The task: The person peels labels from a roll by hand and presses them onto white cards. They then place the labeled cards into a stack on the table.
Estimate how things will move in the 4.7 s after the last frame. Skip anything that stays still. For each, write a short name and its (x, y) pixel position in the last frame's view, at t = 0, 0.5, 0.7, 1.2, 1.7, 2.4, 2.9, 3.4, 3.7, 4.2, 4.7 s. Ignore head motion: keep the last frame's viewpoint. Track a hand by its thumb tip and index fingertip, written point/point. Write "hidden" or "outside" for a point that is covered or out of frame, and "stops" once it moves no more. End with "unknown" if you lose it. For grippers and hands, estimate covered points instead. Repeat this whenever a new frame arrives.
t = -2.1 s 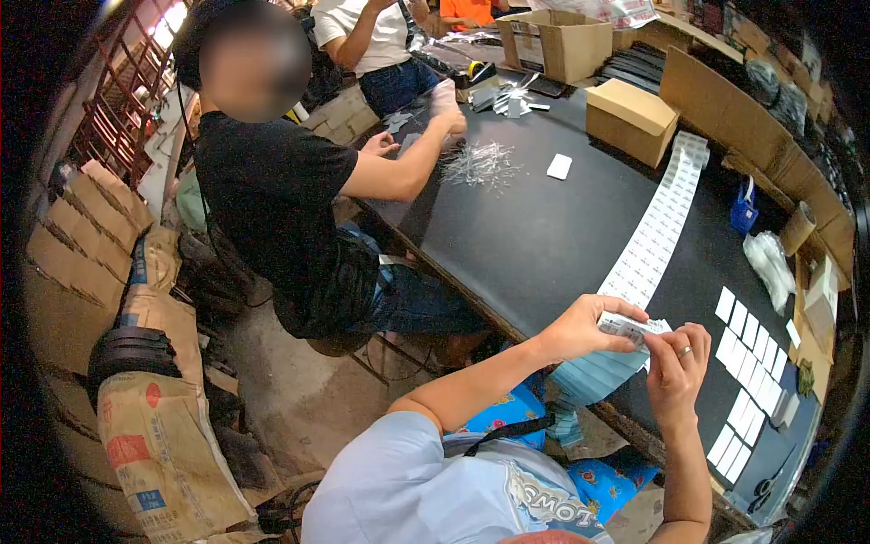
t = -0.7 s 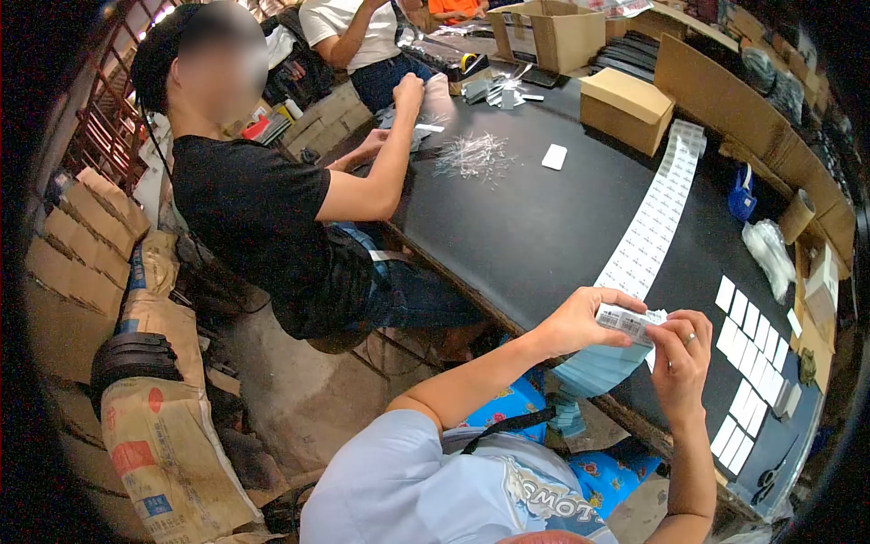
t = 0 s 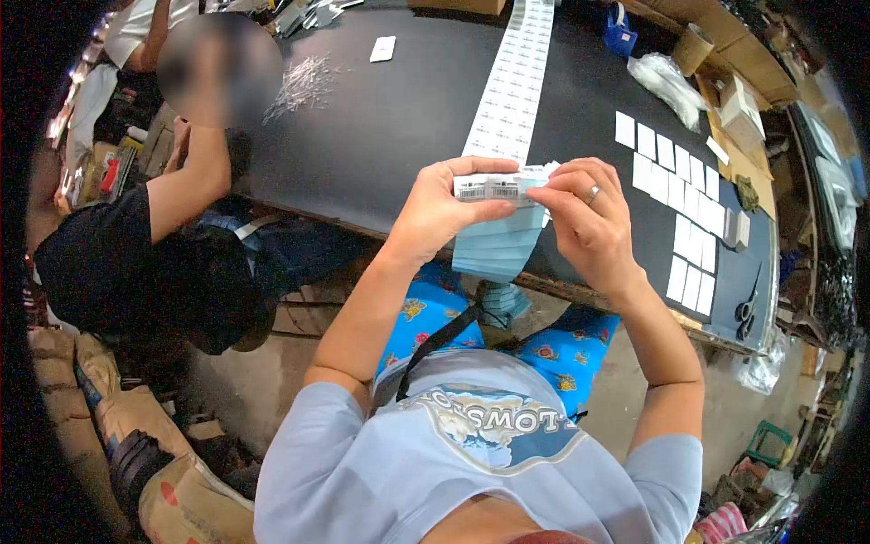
long strip of barcode labels on blue backing: (499, 139) (497, 137) (497, 134) (501, 145) (501, 141) (491, 146) (483, 145) (475, 152) stops
barcode sticker: (530, 192) (531, 203) (534, 208) (653, 172) (647, 173) (643, 172) (553, 187) (553, 185) (552, 186) hidden hidden
white card: (642, 173) (642, 173) (642, 173) (642, 173) (642, 173) (643, 176) (555, 190) stops
barcode sticker: (502, 189) (500, 184) (496, 182) (475, 211) (472, 206) (465, 207) (467, 212) stops
left hand: (514, 212)/(516, 171) (510, 208)/(510, 167) (507, 204)/(504, 162) (482, 236)/(482, 186) (482, 226)/(476, 183) (475, 229)/(472, 183) (474, 237)/(472, 185) (471, 241)/(468, 192) (476, 240)/(473, 193) stops
right hand: (556, 207)/(542, 192) (553, 226)/(538, 202) (554, 231)/(541, 210) (654, 167)/(651, 160) (647, 169)/(644, 162) (640, 168)/(642, 163) (551, 188)/(550, 179) (551, 191)/(552, 181) (554, 188)/(556, 157) (551, 226)/(541, 180) (551, 231)/(537, 188)

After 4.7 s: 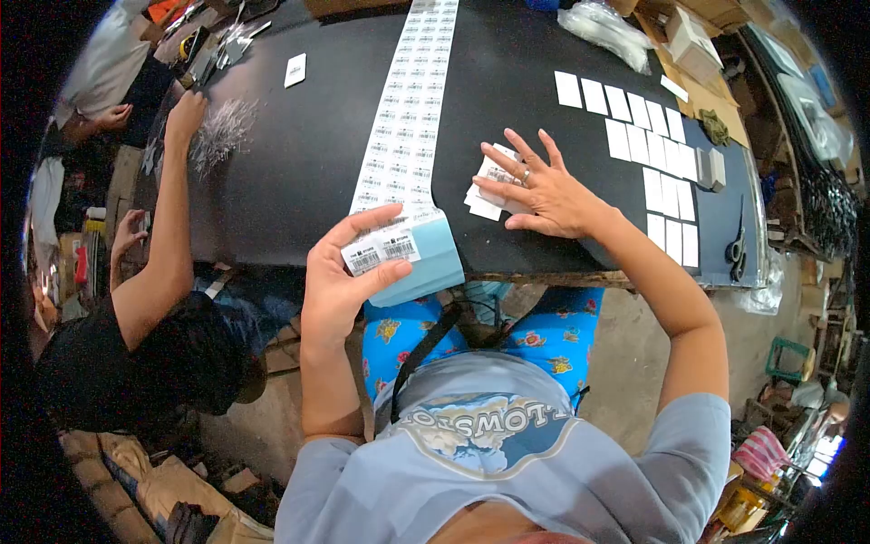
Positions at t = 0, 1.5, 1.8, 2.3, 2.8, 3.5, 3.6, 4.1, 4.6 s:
long strip of barcode labels on blue backing: (396, 174) (404, 161) (419, 157) (424, 151) (422, 151) (414, 147) stops
barcode sticker: (398, 246) (436, 220) hidden hidden hidden hidden hidden hidden hidden
left hand: (413, 267)/(396, 211) (431, 236)/(417, 203) (435, 223)/(432, 206) (442, 215)/(437, 203) (452, 216)/(449, 202) (450, 221)/(449, 194) (445, 212)/(447, 189) (430, 202)/(445, 191) (425, 202)/(443, 193)
right hand: (504, 225)/(479, 181) (454, 236)/(448, 206) (453, 227)/(449, 210) (458, 219)/(460, 204) (471, 233)/(465, 201) (472, 209)/(461, 198) (472, 209)/(459, 201) (478, 231)/(453, 215) (480, 234)/(451, 219)

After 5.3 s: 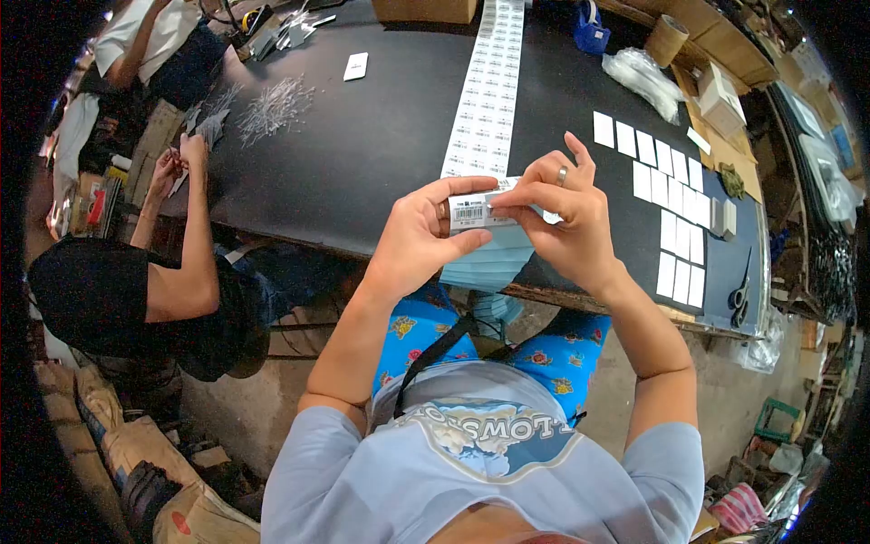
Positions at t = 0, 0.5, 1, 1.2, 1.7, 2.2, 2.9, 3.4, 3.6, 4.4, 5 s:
barcode sticker: (502, 208) (501, 215) (500, 212) (502, 212) (501, 215) (492, 215) (489, 211) (487, 215) (490, 220) (495, 226) (583, 167)
left hand: (488, 238)/(490, 185) (490, 241)/(491, 187) (489, 242)/(491, 186) (490, 242)/(490, 187) (491, 244)/(493, 190) (481, 228)/(486, 168) (479, 223)/(479, 163) (476, 237)/(486, 182) (478, 244)/(488, 194) (476, 238)/(484, 188) (452, 241)/(456, 189)
right hand: (512, 213)/(502, 209) (514, 218)/(501, 214) (508, 218)/(500, 210) (504, 219)/(501, 205) (501, 217)/(506, 211) (499, 227)/(503, 219) (499, 230)/(503, 226) (497, 227)/(494, 220) (503, 224)/(497, 218) (509, 245)/(490, 245) (600, 167)/(596, 155)

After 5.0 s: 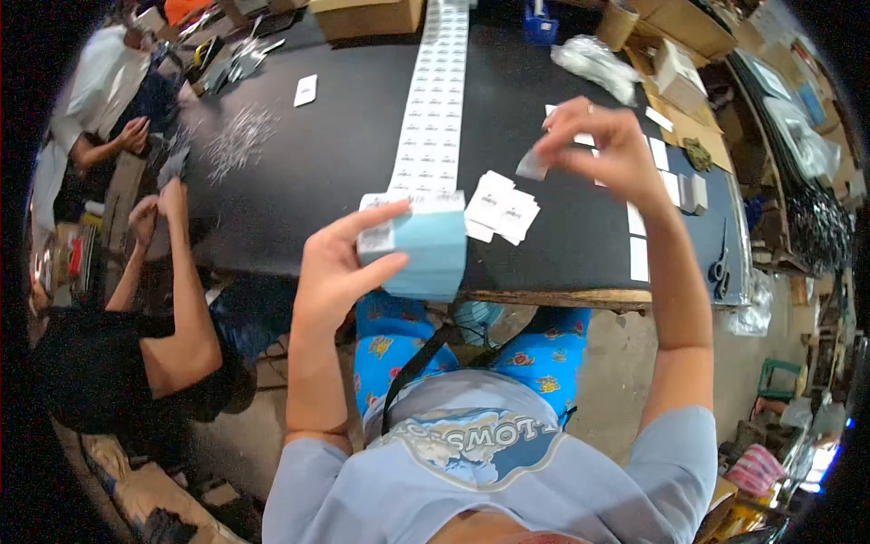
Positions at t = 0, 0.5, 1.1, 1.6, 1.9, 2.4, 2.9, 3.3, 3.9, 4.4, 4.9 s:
long strip of barcode labels on blue backing: (427, 163) (451, 141) (464, 126) (465, 126) (461, 134) (446, 162) (447, 188) (451, 194) (433, 196) (473, 158) (473, 158)
barcode sticker: (531, 166) (562, 120) (560, 120) (560, 121) (560, 122) (555, 230) stops
white card: (552, 113) (552, 113) (552, 113) (552, 113) (559, 121) (553, 230) stops
left hand: (405, 260)/(404, 207) (372, 321)/(383, 272) (372, 301)/(378, 254) (373, 299)/(381, 252) (374, 300)/(380, 255) (370, 317)/(379, 267) (373, 334)/(379, 283) (376, 334)/(382, 287) (390, 289)/(382, 239) (384, 262)/(373, 234) (547, 220)/(549, 215)
right hand: (550, 162)/(543, 151) (563, 115)/(559, 112) (560, 120)/(556, 115) (558, 120)/(556, 118) (558, 120)/(556, 115) (554, 230)/(555, 222) stops

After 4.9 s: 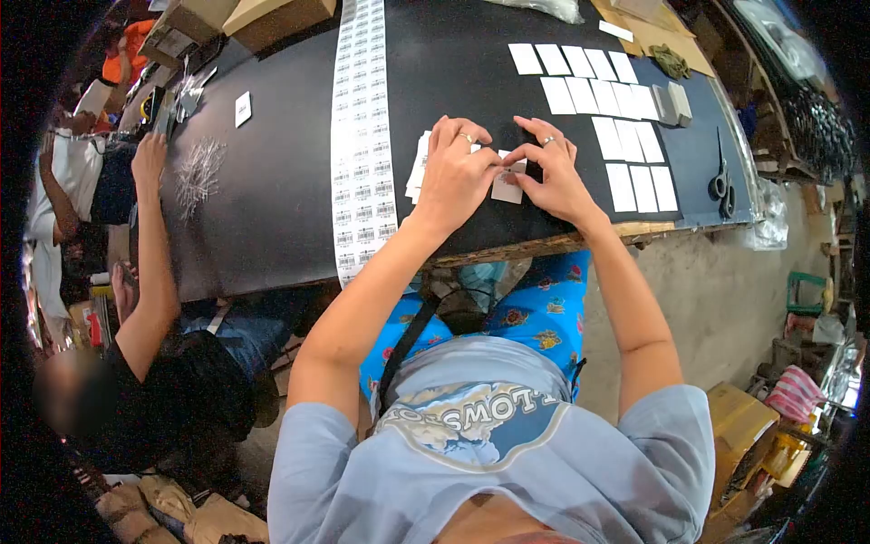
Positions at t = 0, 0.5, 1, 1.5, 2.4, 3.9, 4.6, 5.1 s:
barcode sticker: (510, 174) (511, 175) (511, 174) (512, 173) (512, 173) (521, 186) (521, 193) (523, 200)
white card: (508, 177) (509, 177) (509, 177) (510, 177) (511, 177) (523, 186) (521, 193) (523, 200)
left hand: (495, 168)/(495, 162) (496, 165)/(492, 164) (497, 166)/(494, 161) (498, 169)/(497, 161) (497, 168)/(495, 160) (520, 197)/(512, 159) (517, 205)/(513, 158) (516, 209)/(514, 158)
right hand: (514, 178)/(510, 165) (518, 179)/(512, 165) (523, 179)/(514, 165) (522, 181)/(514, 166) (524, 180)/(511, 163) (532, 189)/(527, 170) (534, 199)/(541, 151) (538, 195)/(539, 189)

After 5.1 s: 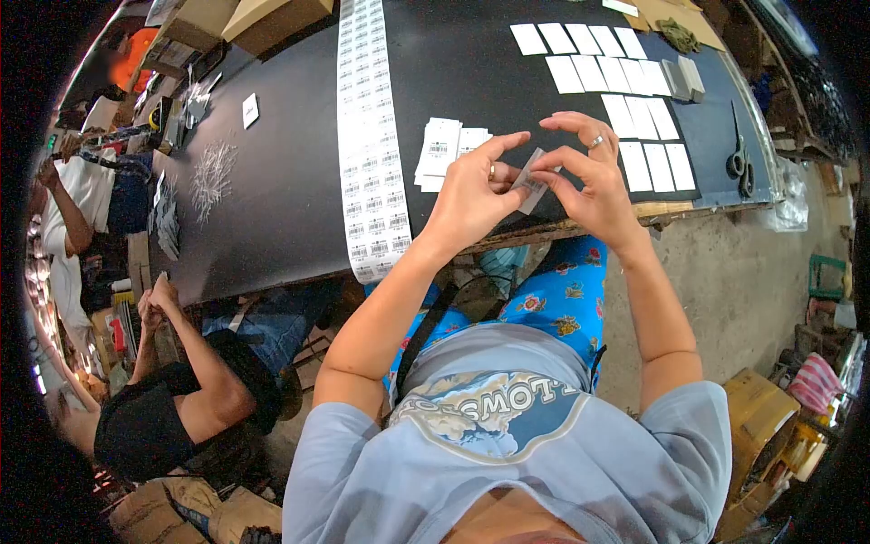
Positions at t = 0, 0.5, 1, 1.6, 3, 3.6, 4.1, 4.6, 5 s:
barcode sticker: (531, 182) (536, 185) (542, 187) (528, 173) (523, 175) (489, 168) hidden hidden hidden
white card: (531, 182) (536, 185) (542, 187) (528, 172) (523, 175) (490, 168) hidden hidden hidden
pile of labeled white cards: (449, 151) (449, 151) (449, 151) (449, 151) (449, 151) (438, 158) (453, 164) (467, 178) (485, 132)
left hand: (524, 192)/(520, 140) (526, 195)/(526, 143) (528, 198)/(531, 143) (506, 191)/(509, 166) (504, 211)/(473, 150) (449, 153)/(414, 133) (456, 165)/(418, 139) (470, 177)/(450, 145) (465, 144)/(471, 98)
right hand: (545, 177)/(546, 170) (544, 178)/(544, 171) (549, 178)/(546, 141) (534, 162)/(536, 136) (526, 188)/(543, 141) (492, 154)/(492, 131) (476, 176)/(486, 141) (478, 185)/(498, 153) (506, 129)/(507, 107)

